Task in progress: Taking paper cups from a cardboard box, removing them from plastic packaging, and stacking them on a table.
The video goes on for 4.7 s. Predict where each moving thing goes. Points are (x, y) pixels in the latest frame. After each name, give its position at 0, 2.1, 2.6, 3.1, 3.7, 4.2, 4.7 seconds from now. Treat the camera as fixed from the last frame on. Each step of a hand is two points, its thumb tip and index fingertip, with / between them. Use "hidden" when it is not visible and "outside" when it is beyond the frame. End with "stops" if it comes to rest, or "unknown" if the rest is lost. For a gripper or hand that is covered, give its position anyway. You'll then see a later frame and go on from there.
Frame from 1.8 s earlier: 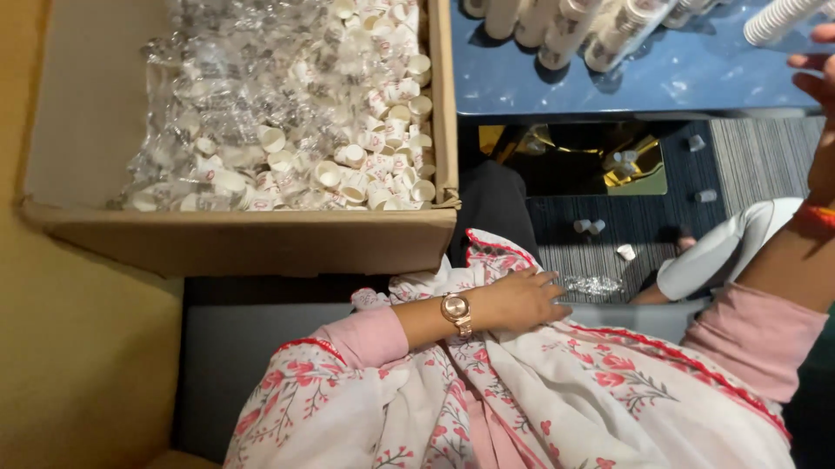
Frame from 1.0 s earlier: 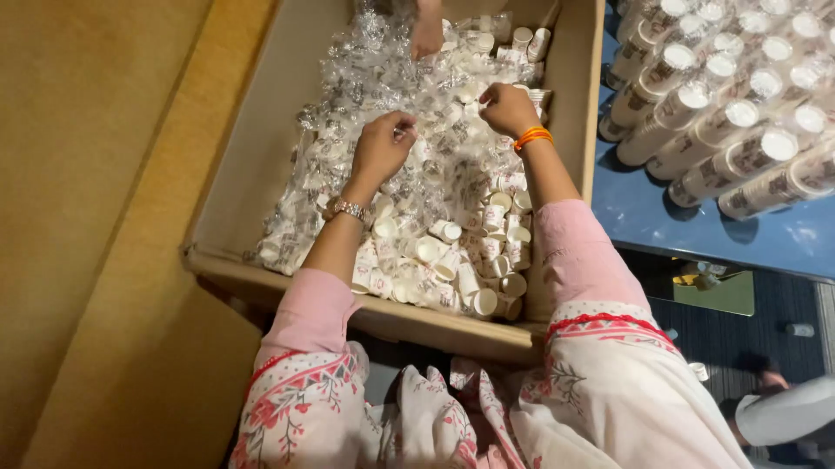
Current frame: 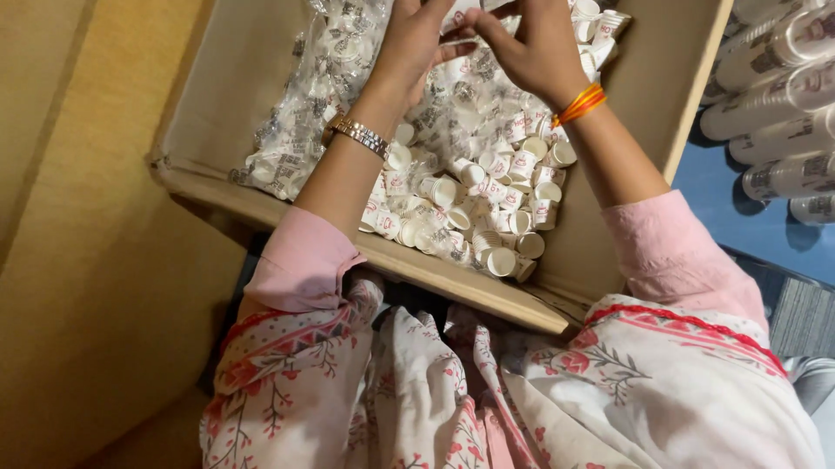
tall stack of paper cups: (457, 13) hidden (464, 53) (455, 39) (443, 21) (460, 38) (440, 48)
left hand: outside (451, 5)/(470, 23) (469, 25)/(476, 44) unknown
right hand: (472, 27)/outside (507, 21)/(519, 27) unknown

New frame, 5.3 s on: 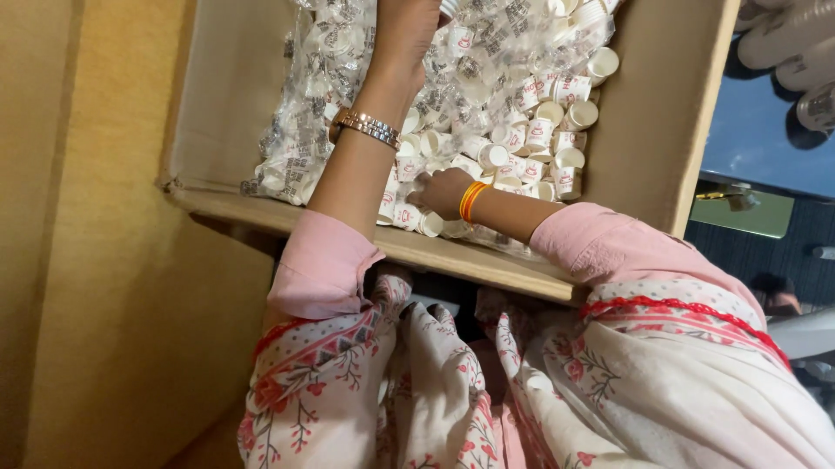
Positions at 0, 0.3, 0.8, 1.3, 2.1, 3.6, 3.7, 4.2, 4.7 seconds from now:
tall stack of paper cups: (446, 9) (452, 1) outside outside outside outside (509, 4) outside outside
left hand: outside outside outside outside outside outside (509, 4)/outside outside outside
right hand: (434, 207)/(409, 201) (448, 207)/(434, 203) outside outside (472, 174)/(453, 153) outside outside (574, 13)/(575, 11) (542, 100)/(541, 54)

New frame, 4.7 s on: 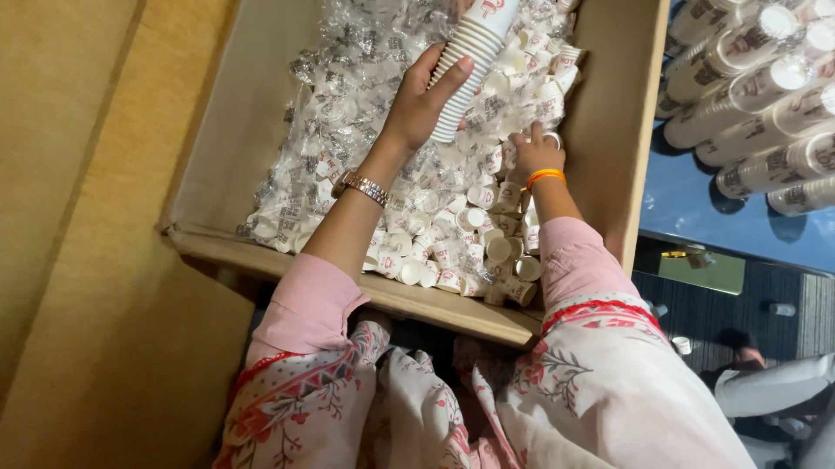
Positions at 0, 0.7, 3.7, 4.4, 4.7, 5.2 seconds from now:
tall stack of paper cups: (470, 63) (477, 38) (466, 47) (409, 7) (505, 41) (763, 174)
left hand: (464, 61)/(472, 55) (477, 56)/(482, 16) (460, 76)/(475, 43) (361, 25)/outside (377, 24)/(383, 8) (446, 99)/(439, 76)
right hand: (511, 176)/(510, 137) outside outside (428, 116)/(414, 16) (489, 137)/(516, 28) (687, 195)/(749, 177)

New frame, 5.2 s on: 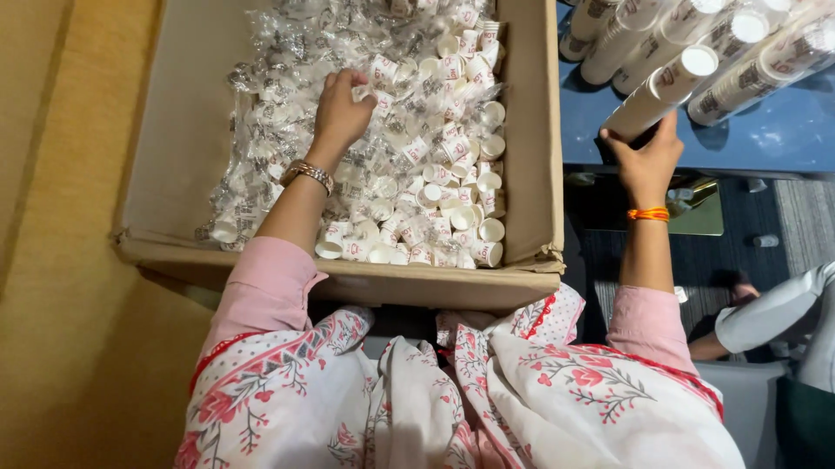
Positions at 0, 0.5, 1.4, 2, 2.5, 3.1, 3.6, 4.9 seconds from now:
clear printed plastic sleeve: hidden (350, 143) (623, 302) (597, 324) (595, 322) (600, 321) (606, 325) (759, 196)
left hand: (372, 94)/(361, 75) (361, 139)/(357, 130) (607, 292)/(606, 223) (607, 275)/(609, 261) (598, 272)/(599, 264) (577, 251)/(577, 249) (573, 276)/(585, 284) (670, 131)/(683, 113)
right hand: (602, 131)/(648, 102) (599, 139)/(642, 116) (706, 276)/(696, 243) (656, 284)/(664, 277) (655, 283)/(662, 280) (636, 295)/(647, 246) (638, 282)/(658, 272) (736, 152)/(748, 112)

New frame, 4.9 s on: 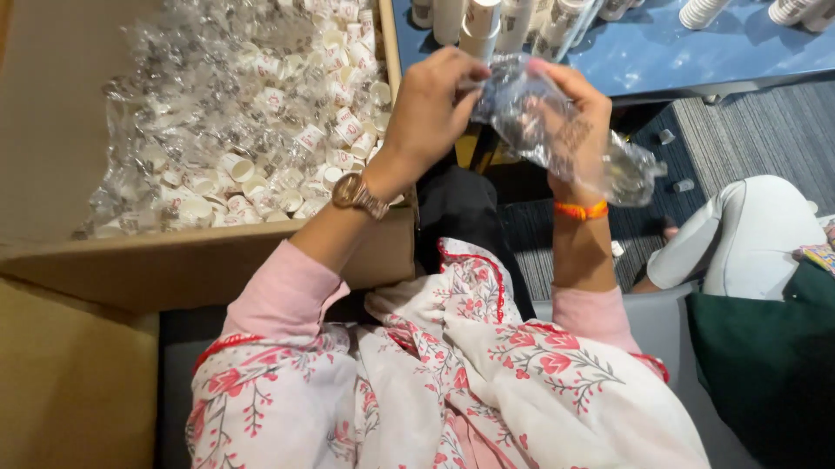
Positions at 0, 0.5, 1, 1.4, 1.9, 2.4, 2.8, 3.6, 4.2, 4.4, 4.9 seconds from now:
tall stack of paper cups: (479, 29) (479, 29) (491, 53) (513, 94) (504, 138) (509, 172) (504, 142) (498, 153) (556, 32) (552, 25) (543, 57)
clear printed plastic sleeve: (561, 130) outside (498, 51) (520, 101) (502, 144) (508, 176) (503, 146) (499, 154) (556, 33) (553, 26) (543, 57)
left hand: (480, 88)/(484, 69) (461, 14)/(460, 19) (456, 86)/(453, 83) (472, 98)/(470, 97) (560, 86)/(553, 91) (563, 143)/(565, 143) (567, 98)/(564, 96) (565, 79)/(550, 98) (528, 70)/(500, 61) (528, 78)/(501, 64) (461, 44)/(443, 10)
right hand: (527, 94)/(533, 60) (509, 33)/(509, 9) (501, 100)/(502, 86) (498, 123)/(501, 112) (561, 141)/(570, 134) (573, 144)/(581, 139) (530, 133)/(548, 116) (526, 158)/(534, 116) (523, 64)/(559, 55) (519, 59)/(559, 47) (465, 123)/(475, 103)

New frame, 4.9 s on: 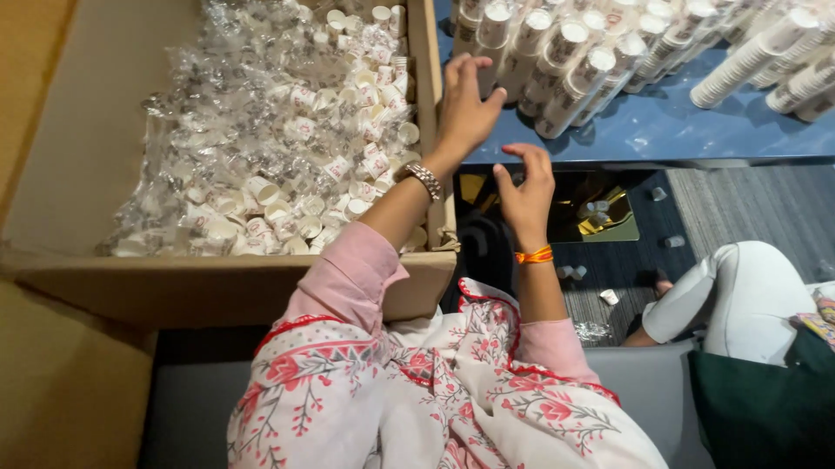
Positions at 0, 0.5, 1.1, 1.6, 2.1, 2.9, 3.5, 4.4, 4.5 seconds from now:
short stack of paper cups: hidden hidden hidden hidden hidden (326, 135) (307, 117) (274, 106) (282, 110)
few nested paper cups: hidden hidden hidden hidden hidden (336, 101) (343, 95) (340, 83) (326, 93)
left hand: (496, 91)/(481, 61) (300, 135)/(282, 115) (335, 182)/(336, 163) (371, 118)/(376, 108) (415, 129)/(417, 110) (345, 152)/(337, 130) (327, 131)/(307, 97) (272, 109)/(243, 69) (274, 111)/(244, 71)
right hand: (497, 165)/(508, 146) (334, 148)/(321, 132) (357, 181)/(356, 174) (355, 162)/(356, 164) (375, 129)/(378, 132) (324, 101)/(326, 100) (327, 88)/(334, 85) (322, 86)/(347, 68) (309, 100)/(324, 80)

